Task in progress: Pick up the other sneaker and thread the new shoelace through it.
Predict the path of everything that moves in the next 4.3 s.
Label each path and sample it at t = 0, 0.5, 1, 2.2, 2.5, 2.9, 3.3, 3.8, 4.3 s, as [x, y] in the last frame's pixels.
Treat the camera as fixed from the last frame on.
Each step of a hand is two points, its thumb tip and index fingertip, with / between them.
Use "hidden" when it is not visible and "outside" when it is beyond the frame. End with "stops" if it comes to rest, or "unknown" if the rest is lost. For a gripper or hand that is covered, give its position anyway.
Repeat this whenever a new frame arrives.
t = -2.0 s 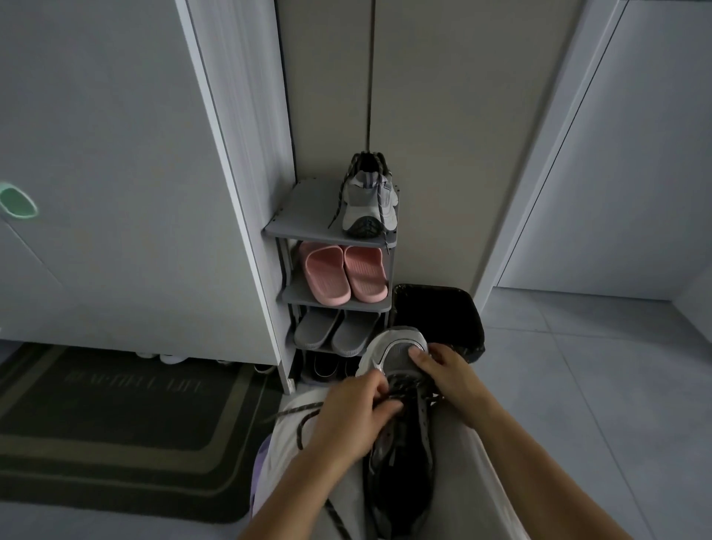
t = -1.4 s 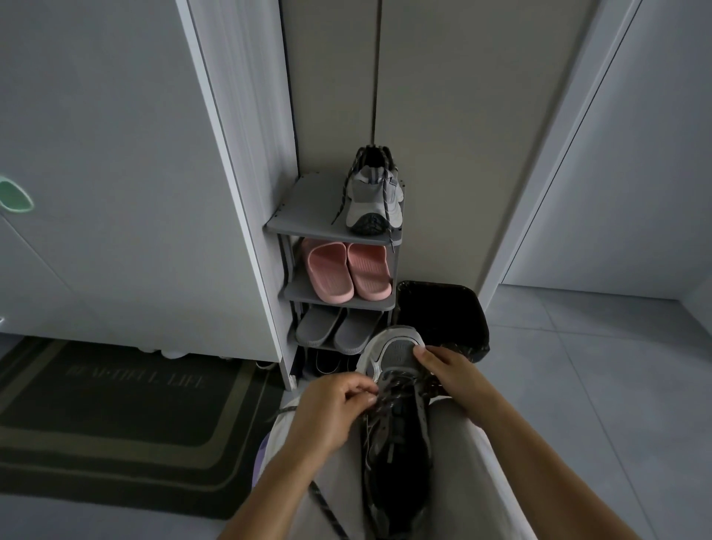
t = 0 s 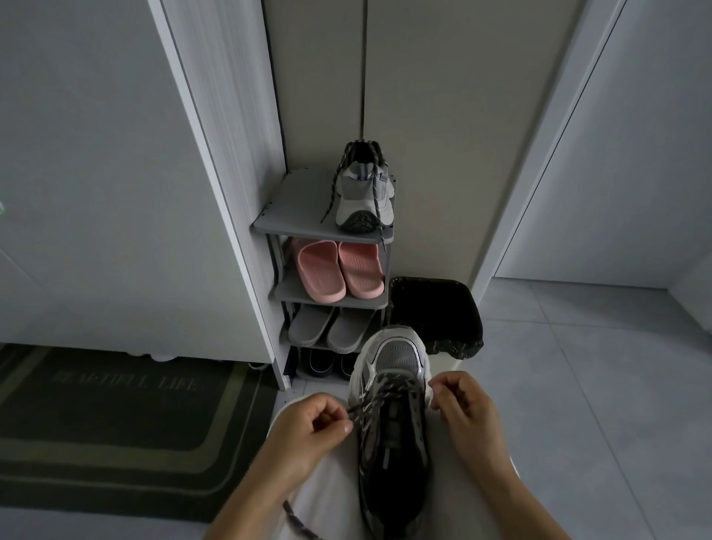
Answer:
gray and white sneaker: [393, 429] [395, 430] [391, 424] [408, 439] [404, 435] [414, 438] [410, 435] [390, 437] [393, 439]
dark patterned shoelace: [380, 399] [390, 399] [380, 399] [426, 394] [420, 394] [418, 392] [410, 388] [384, 392] [381, 396]
left hand: [351, 423]/[350, 425] [381, 396]/[378, 392] [364, 396]/[364, 392] [427, 400]/[422, 401] [406, 395]/[406, 387] [419, 444]/[417, 421] [410, 412]/[412, 408] [312, 408]/[310, 409] [348, 405]/[351, 376]
right hand: [434, 386]/[428, 389] [420, 393]/[419, 390] [364, 429]/[387, 440] [459, 386]/[469, 359] [438, 408]/[438, 409] [432, 404]/[431, 410] [422, 395]/[416, 398] [431, 388]/[439, 370] [424, 397]/[425, 403]

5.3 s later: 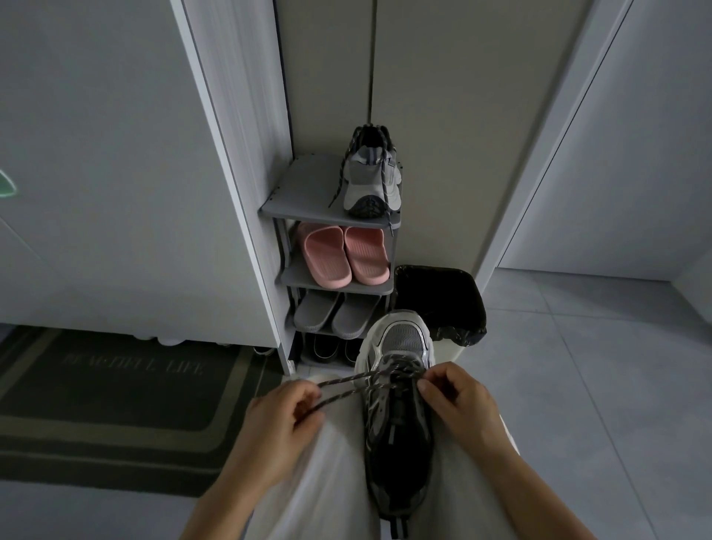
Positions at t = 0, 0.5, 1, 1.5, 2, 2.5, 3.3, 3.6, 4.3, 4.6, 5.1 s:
dark patterned shoelace: [380, 375] [384, 373] [380, 372] [373, 359] [360, 354] [384, 370] [389, 370] [390, 371] [415, 377] [410, 374] [414, 382]
left hand: [333, 411]/[331, 396] [349, 391]/[347, 403] [343, 370]/[340, 366] [393, 308]/[388, 296] [346, 368]/[348, 374] [371, 370]/[365, 363] [385, 368]/[370, 372] [390, 371]/[377, 376] [361, 372]/[360, 371] [394, 401]/[381, 393] [365, 381]/[365, 384]
right hand: [418, 382]/[423, 387] [424, 388]/[427, 397] [428, 377]/[427, 386] [366, 347]/[375, 350] [423, 281]/[413, 292] [395, 372]/[395, 375] [390, 384]/[381, 381] [390, 382]/[383, 376] [559, 374]/[565, 383] [448, 372]/[454, 359] [482, 383]/[494, 403]

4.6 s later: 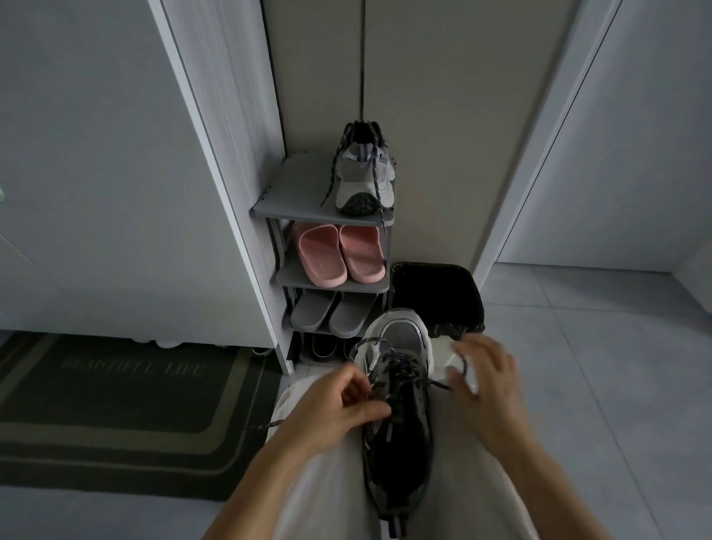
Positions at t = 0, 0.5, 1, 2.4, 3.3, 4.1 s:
gray and white sneaker: [399, 414] [398, 415] [400, 411] [397, 412] [397, 404] [419, 418]
left hand: [388, 402]/[374, 393] [358, 382]/[358, 385] [399, 390]/[384, 374] [387, 392]/[371, 395] [418, 432]/[419, 442] [419, 400]/[420, 385]
right hand: [443, 371]/[448, 357] [476, 382]/[488, 402] [440, 384]/[448, 365] [434, 407]/[450, 408] [486, 345]/[483, 360] [435, 397]/[436, 397]

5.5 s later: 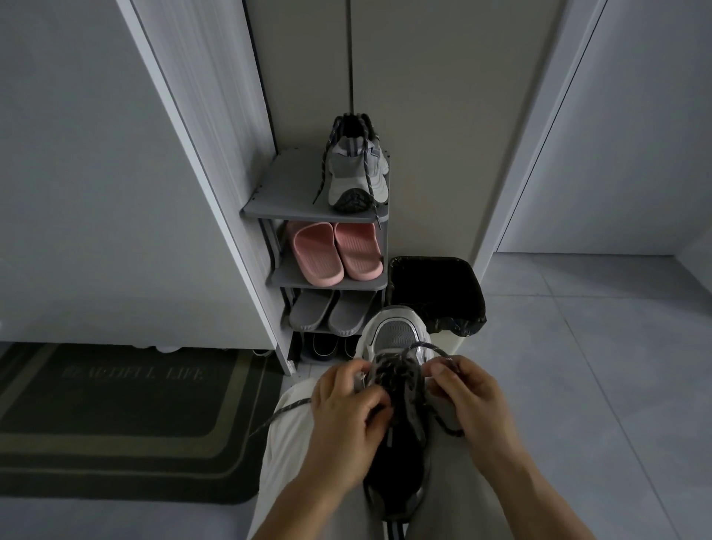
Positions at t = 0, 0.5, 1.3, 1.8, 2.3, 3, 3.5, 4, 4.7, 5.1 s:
gray and white sneaker: [400, 414] [392, 413] [393, 415] [390, 413] [390, 415] [390, 414] [384, 414] stops
dark patterned shoelace: [403, 373] [393, 376] [385, 384] [371, 395] [369, 394] [366, 382] [355, 377] [368, 383] [367, 383] [372, 385]
left hand: [398, 415]/[389, 405] [373, 427]/[367, 427] [385, 410]/[371, 401] [307, 405]/[308, 409] [314, 428]/[315, 450] [260, 351]/[255, 360] [343, 362]/[341, 366] [369, 359]/[354, 366] [367, 362]/[353, 367] [366, 387]/[368, 383]
right hand: [429, 366]/[419, 372] [427, 363]/[415, 369] [422, 374]/[422, 393] [416, 393]/[409, 405] [408, 392]/[410, 384] [414, 387]/[411, 383] [384, 398]/[399, 419] [380, 400]/[377, 386] [376, 388]/[374, 381] [380, 391]/[375, 385]

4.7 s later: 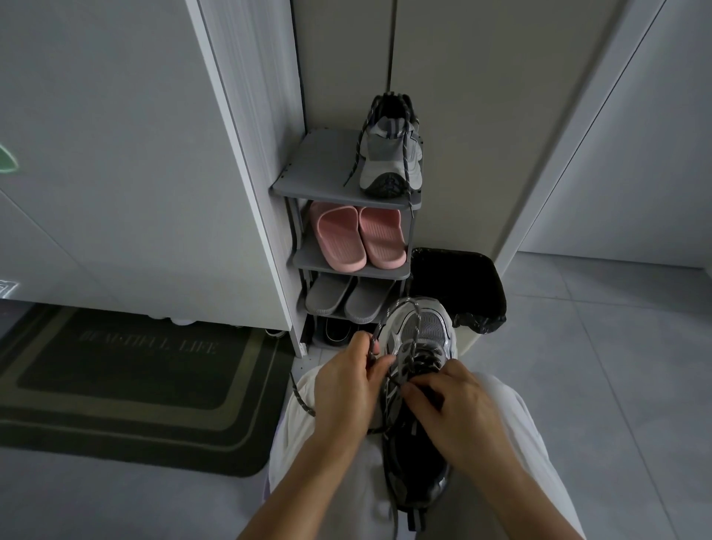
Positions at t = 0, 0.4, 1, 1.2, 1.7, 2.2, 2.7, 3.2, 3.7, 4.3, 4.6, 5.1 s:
gray and white sneaker: [409, 407] [408, 405] [410, 404] [418, 404] [422, 405] [422, 404] [424, 403] [419, 402] [418, 403] [421, 390] [421, 390] [437, 405]
dark patterned shoelace: [392, 372] [396, 375] [402, 374] [404, 368] [436, 377] [422, 374] [430, 378] [419, 383] [419, 383] [434, 370] stops
left hand: [393, 352]/[379, 355] [390, 376]/[394, 373] [403, 375]/[405, 372] [382, 362]/[384, 364] [415, 438]/[397, 424] [388, 371]/[390, 375] [430, 417]/[417, 351] [388, 401]/[401, 391] [387, 391]/[388, 390] [504, 446]/[499, 424] [498, 439]/[484, 422] [446, 414]/[453, 405]
right hand: [402, 378]/[399, 371] [405, 382]/[399, 375] [408, 384]/[408, 385] [429, 395]/[432, 400] [563, 394]/[570, 409] [442, 384]/[467, 409] [470, 388]/[482, 393] [445, 414]/[454, 404] [463, 401]/[472, 406] [506, 332]/[487, 340] [507, 327]/[513, 361] [454, 418]/[463, 419]

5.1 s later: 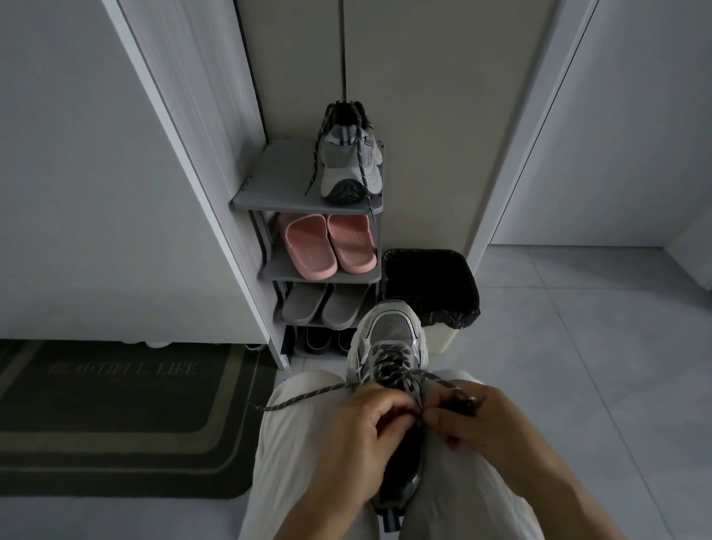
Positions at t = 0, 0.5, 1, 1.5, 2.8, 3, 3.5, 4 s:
gray and white sneaker: [400, 407] [404, 409] [405, 408] [387, 404] [392, 405] [390, 404] [386, 406] [377, 407]
dark patterned shoelace: [398, 376] [400, 375] [400, 375] [384, 383] [391, 384] [390, 384] [368, 390] [358, 381]
left hand: [414, 415]/[419, 405] [414, 429]/[409, 410] [409, 403]/[405, 400] [356, 395]/[346, 401] [380, 407]/[375, 388] [391, 411]/[379, 379] [336, 397]/[341, 388] [296, 373]/[303, 372]
right hand: [423, 418]/[429, 418] [435, 406]/[428, 408] [413, 397]/[425, 406] [416, 389]/[421, 392] [410, 416]/[424, 394] [406, 413]/[416, 389] [412, 421]/[403, 423] [377, 415]/[381, 410]

